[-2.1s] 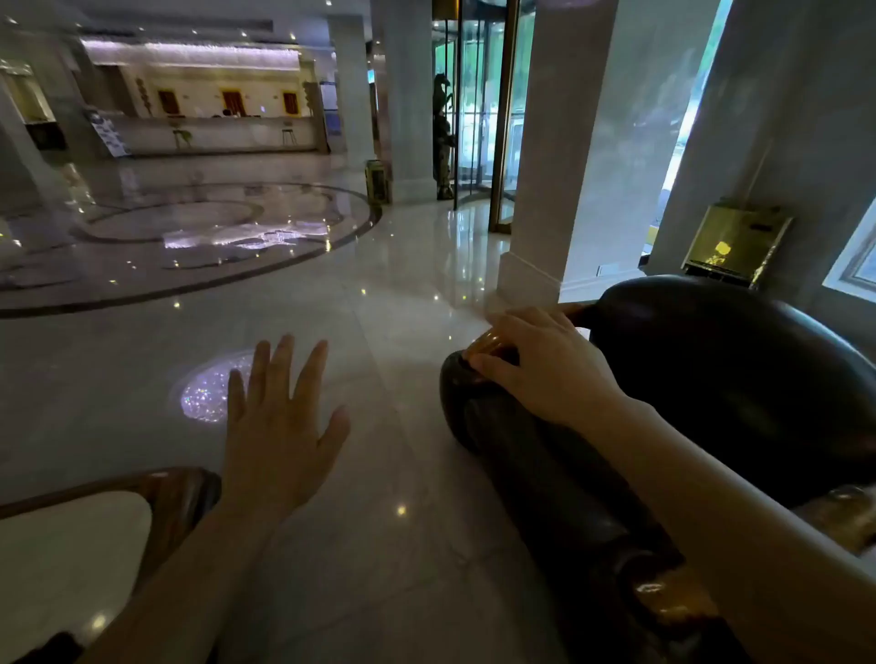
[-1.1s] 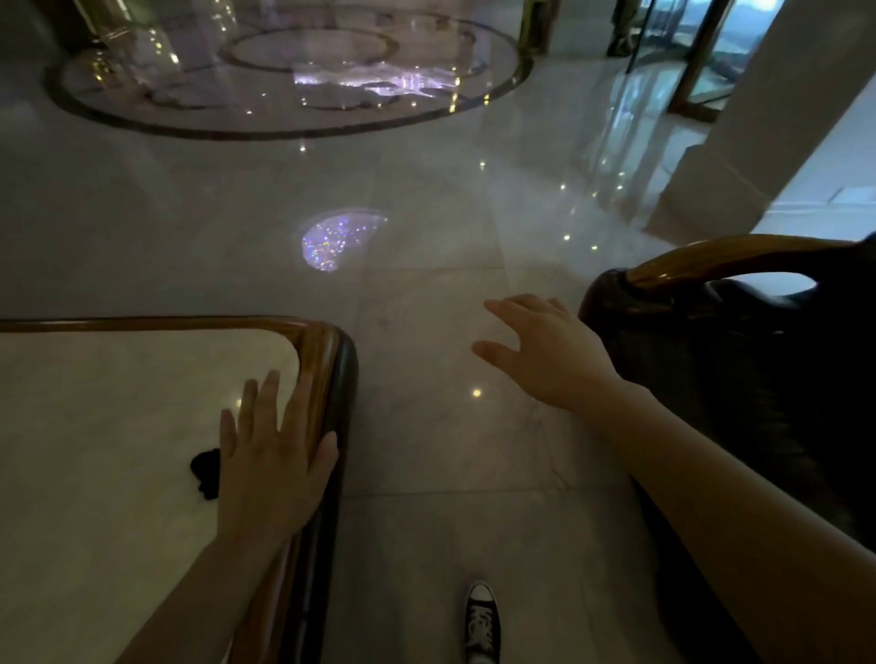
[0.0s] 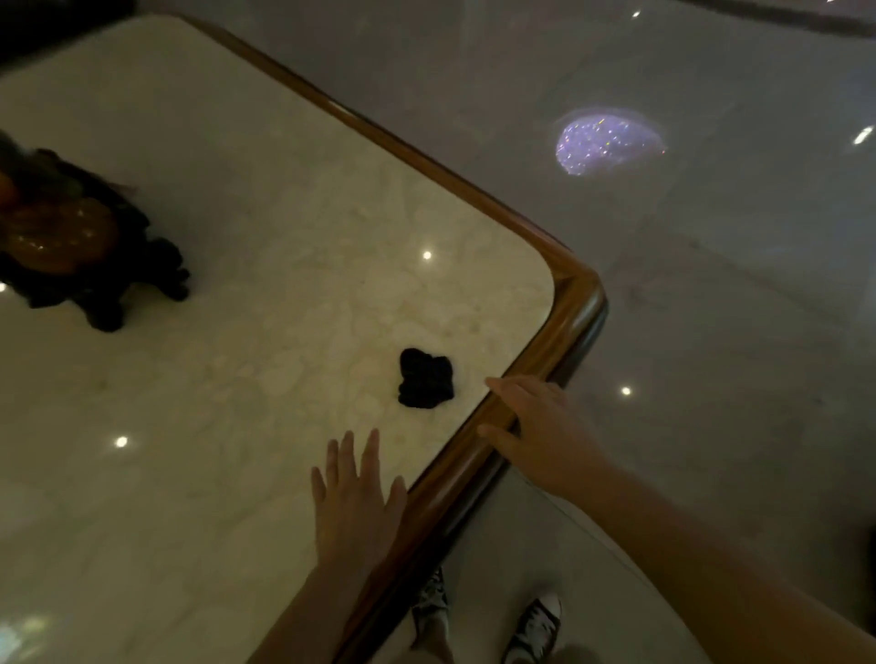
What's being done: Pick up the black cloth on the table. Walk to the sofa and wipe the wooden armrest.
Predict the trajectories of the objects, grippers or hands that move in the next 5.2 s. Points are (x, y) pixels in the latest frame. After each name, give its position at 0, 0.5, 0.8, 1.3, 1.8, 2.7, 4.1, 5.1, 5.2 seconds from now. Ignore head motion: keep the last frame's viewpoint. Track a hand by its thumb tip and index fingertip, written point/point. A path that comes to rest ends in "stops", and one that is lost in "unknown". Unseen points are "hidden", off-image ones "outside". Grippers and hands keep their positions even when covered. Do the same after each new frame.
black cloth: (426, 379) (426, 379) (414, 375) (414, 379) (455, 346) (663, 395) outside hidden hidden
left hand: (398, 476)/(369, 430) (386, 434)/(356, 414) (388, 438)/(354, 419) (387, 437)/(354, 417) (392, 411)/(360, 383) (556, 373)/(533, 316) outside outside outside
right hand: (478, 423)/(489, 376) (401, 401)/(402, 354) (406, 401)/(398, 369) (414, 389)/(406, 372) (451, 357)/(444, 331) (653, 411)/(651, 377) outside unknown

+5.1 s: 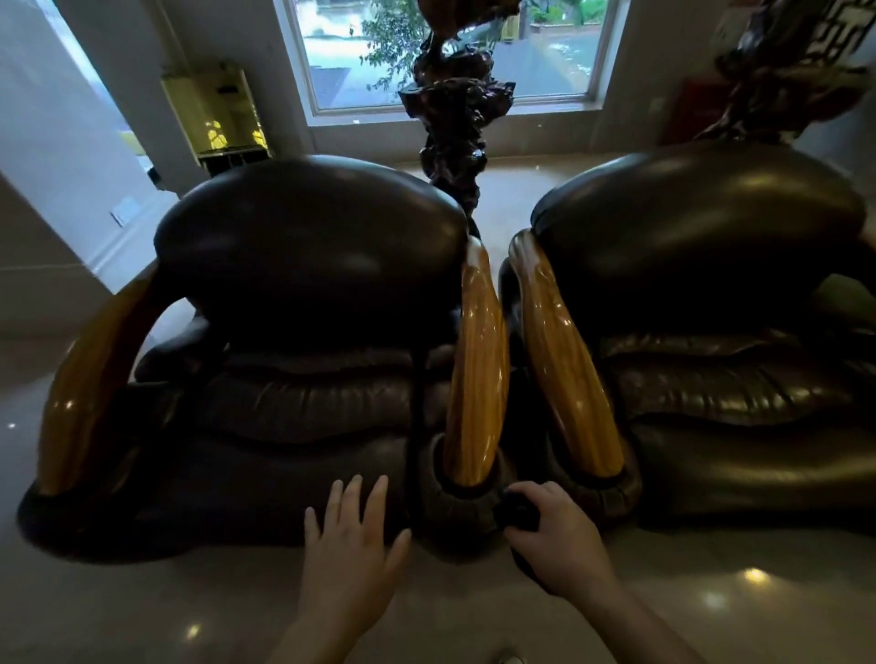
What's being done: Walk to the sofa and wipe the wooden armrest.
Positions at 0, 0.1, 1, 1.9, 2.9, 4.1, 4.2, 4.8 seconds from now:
black cloth: (519, 513) (519, 491) (483, 333) (489, 334) (491, 327) (478, 317) (477, 306) (483, 293)
left hand: (406, 529)/(379, 473) (416, 503)/(390, 454) (478, 367)/(459, 341) (469, 356)/(456, 333) (482, 343)/(468, 323) stops
right hand: (502, 526)/(498, 490) (504, 502)/(499, 470) (476, 343)/(481, 324) (483, 349)/(489, 327) (488, 339)/(489, 318) (479, 327)/(472, 313) (476, 315)/(474, 301) (473, 303)/(487, 285)

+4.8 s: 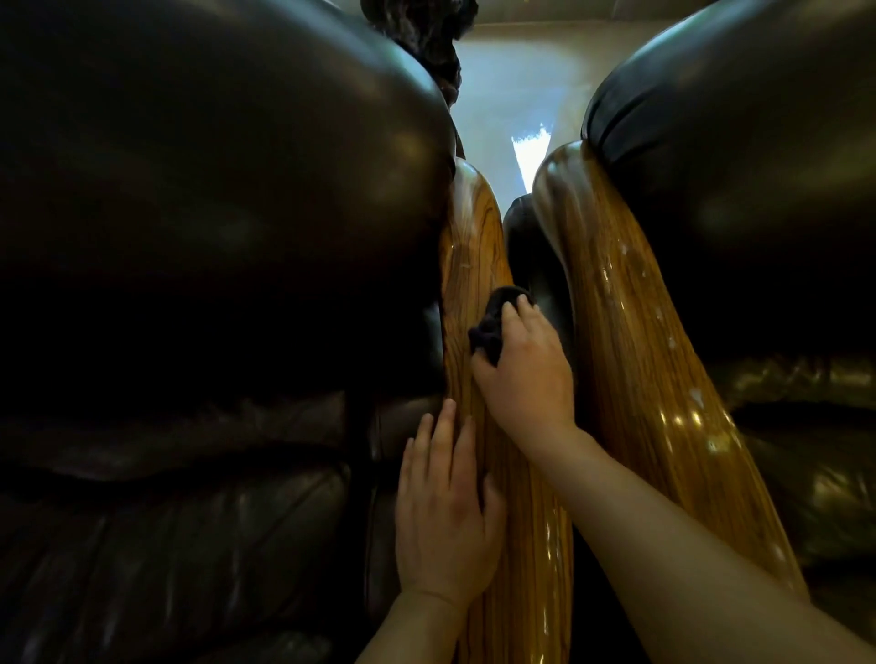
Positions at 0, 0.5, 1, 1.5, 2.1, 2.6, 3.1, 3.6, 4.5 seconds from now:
black cloth: (498, 323) (465, 371) (506, 377) (498, 288) (463, 234) (451, 290) (475, 195) (483, 244) (469, 397)
left hand: (485, 478)/(466, 421) (486, 478)/(462, 421) (497, 478)/(467, 419) (504, 383)/(470, 332) (505, 385)/(473, 338) (507, 389)/(475, 338) (510, 388)/(480, 337) (506, 383)/(475, 335) (473, 592)/(455, 509)
right hand: (474, 351)/(508, 301) (462, 400)/(455, 353) (502, 405)/(494, 354) (484, 299)/(503, 260) (455, 253)/(462, 216) (437, 309)/(437, 268) (468, 199)/(475, 193) (475, 248)/(491, 225) (462, 422)/(471, 353)

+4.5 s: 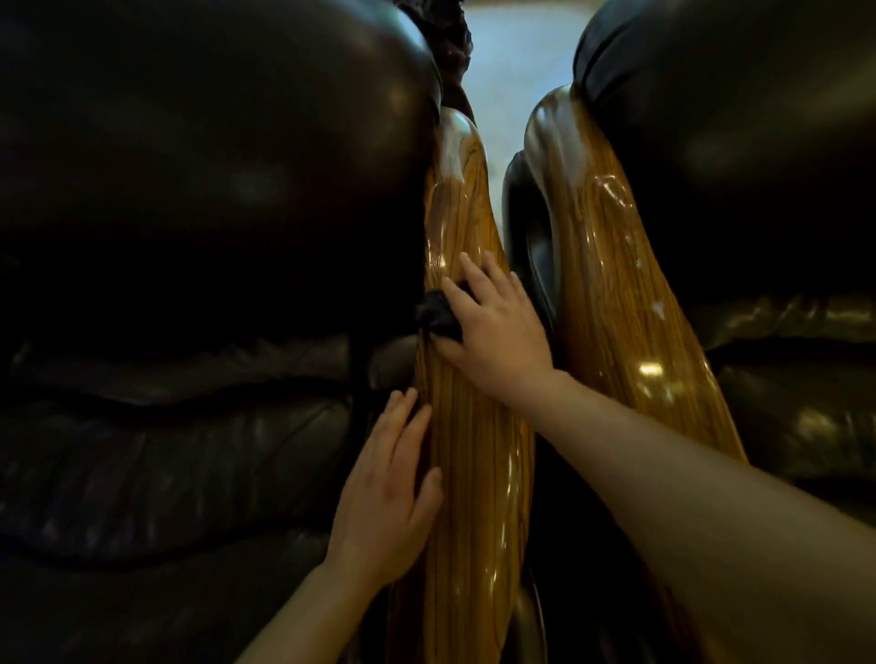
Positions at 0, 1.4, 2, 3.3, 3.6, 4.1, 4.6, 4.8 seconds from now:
black cloth: (443, 312) (421, 615) (627, 541) (646, 327) (643, 322) (615, 264) (603, 276) (629, 279)
left hand: (438, 465)/(425, 401) (394, 553)/(390, 487) (521, 486)/(507, 418) (528, 299)/(492, 244) (529, 305)/(491, 245) (528, 298)/(489, 244) stops
right hand: (436, 333)/(445, 273) (423, 656)/(400, 569) (623, 573)/(650, 496) (645, 330)/(684, 287) (643, 331)/(678, 284) (612, 262)/(652, 230) (601, 284)/(633, 237) (629, 282)/(660, 244)

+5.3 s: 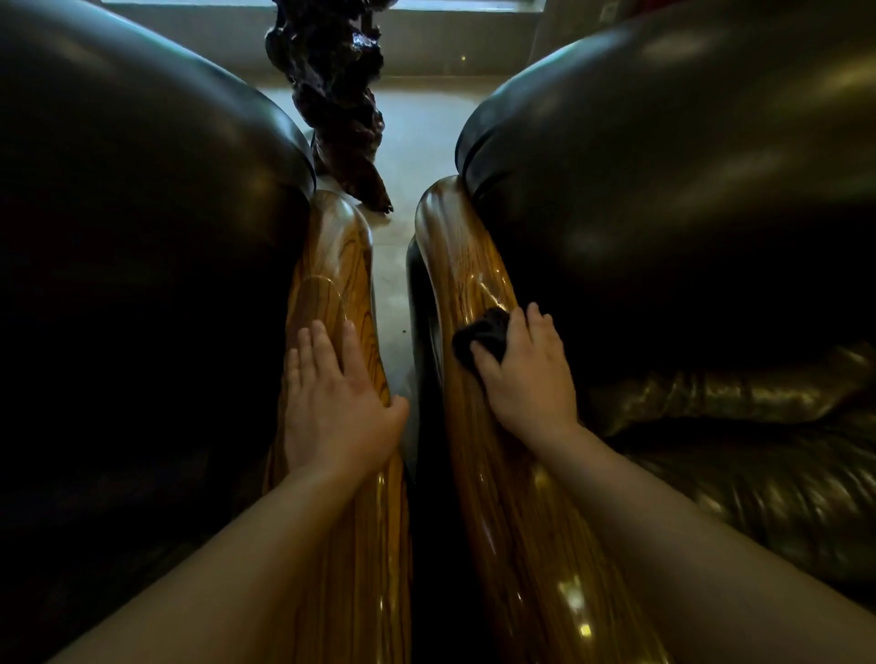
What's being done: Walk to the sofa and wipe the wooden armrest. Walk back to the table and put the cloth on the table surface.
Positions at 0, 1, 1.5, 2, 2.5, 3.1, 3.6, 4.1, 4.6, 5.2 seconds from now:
black cloth: (483, 338) (454, 264) (440, 303) (451, 339) (463, 433) (556, 623) outside outside hidden hidden
left hand: (401, 385)/(342, 312) (400, 390)/(341, 312) (401, 392)/(342, 314) (402, 390)/(344, 313) (403, 402)/(355, 332) (408, 632)/(360, 530) outside unknown
right hand: (473, 339)/(514, 300) (436, 274)/(481, 230) (421, 323)/(410, 307) (438, 369)/(454, 300) (446, 472)/(474, 378) (525, 663)/(596, 556) outside outside unknown

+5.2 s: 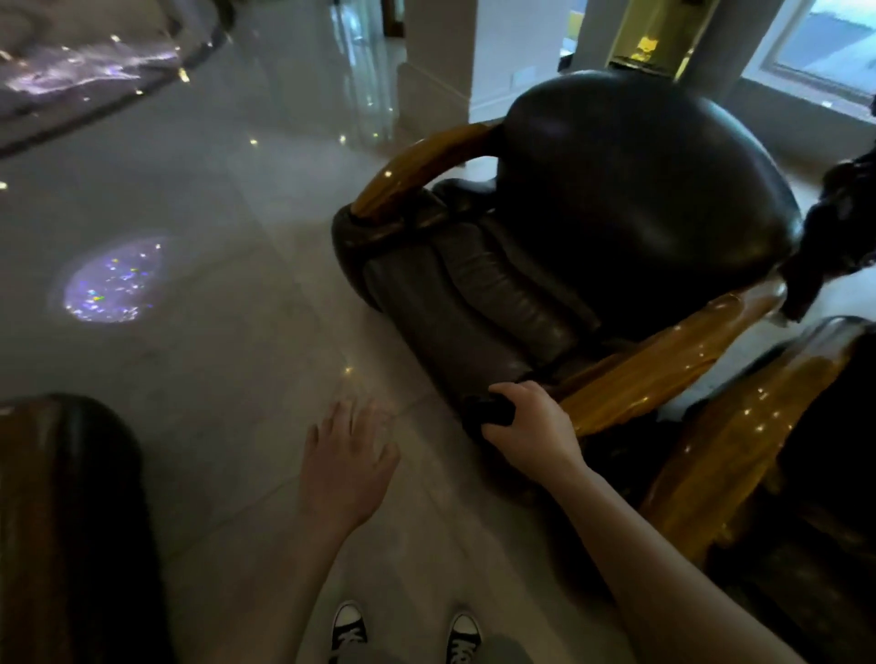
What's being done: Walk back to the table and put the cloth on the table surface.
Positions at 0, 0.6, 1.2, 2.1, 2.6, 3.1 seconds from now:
black cloth: (489, 413) (280, 457) (43, 532) outside outside outside
left hand: (392, 439)/(372, 402) (163, 534)/(136, 496) outside outside outside outside
right hand: (481, 421)/(490, 379) (269, 462)/(277, 421) (29, 542)/(31, 499) outside outside outside

